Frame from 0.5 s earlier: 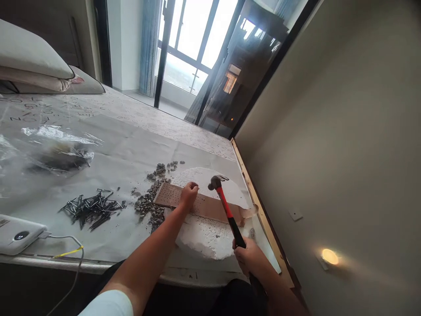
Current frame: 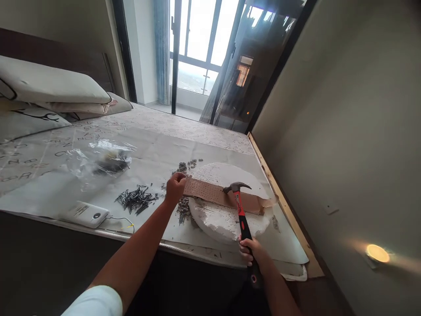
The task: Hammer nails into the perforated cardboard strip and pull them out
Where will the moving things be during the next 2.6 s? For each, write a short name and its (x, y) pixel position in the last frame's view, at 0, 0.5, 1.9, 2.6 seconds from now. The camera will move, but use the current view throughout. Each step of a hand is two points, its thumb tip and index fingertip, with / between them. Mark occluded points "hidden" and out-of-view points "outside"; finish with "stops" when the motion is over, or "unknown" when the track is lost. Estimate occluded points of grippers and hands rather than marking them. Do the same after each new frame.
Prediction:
claw hammer with red and black handle: (242, 217) (243, 220) (246, 213) (253, 209)
small dark metal nail: hidden hidden (212, 197) (227, 182)
left hand: (184, 180)/(186, 179) (181, 215)/(185, 215) (211, 199)/(212, 194) (229, 182)/(229, 175)
right hand: (241, 242)/(241, 240) (241, 245)/(239, 242) (243, 240)/(242, 236) (250, 235)/(249, 234)

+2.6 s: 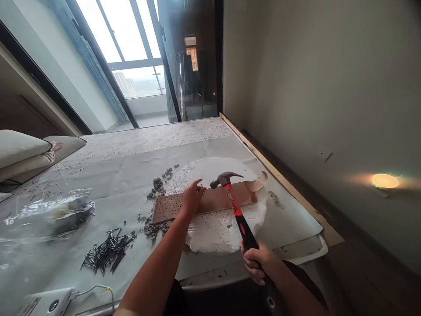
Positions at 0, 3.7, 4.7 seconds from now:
claw hammer with red and black handle: (239, 214) (221, 216) (224, 225)
left hand: (205, 189)/(202, 180) (181, 189)/(174, 176) (174, 229)/(176, 218)
right hand: (244, 255)/(243, 250) (238, 254)/(238, 248) (234, 266)/(234, 259)

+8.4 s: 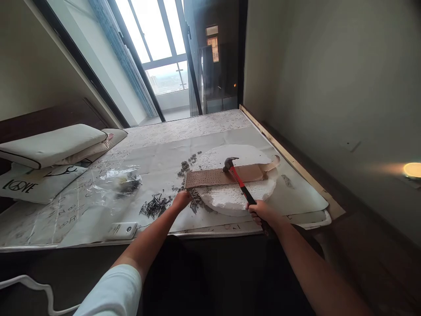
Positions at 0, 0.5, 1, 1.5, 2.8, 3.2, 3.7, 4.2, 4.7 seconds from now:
small dark metal nail: hidden hidden hidden hidden hidden hidden (208, 174) (212, 169) (224, 165)
left hand: (191, 196)/(190, 197) (194, 210)/(191, 211) (194, 207)/(190, 208) (192, 210)/(192, 209) (193, 209)/(191, 208) (194, 206)/(191, 208) (210, 175)/(209, 174) (214, 168)/(214, 173) (225, 164)/(226, 166)

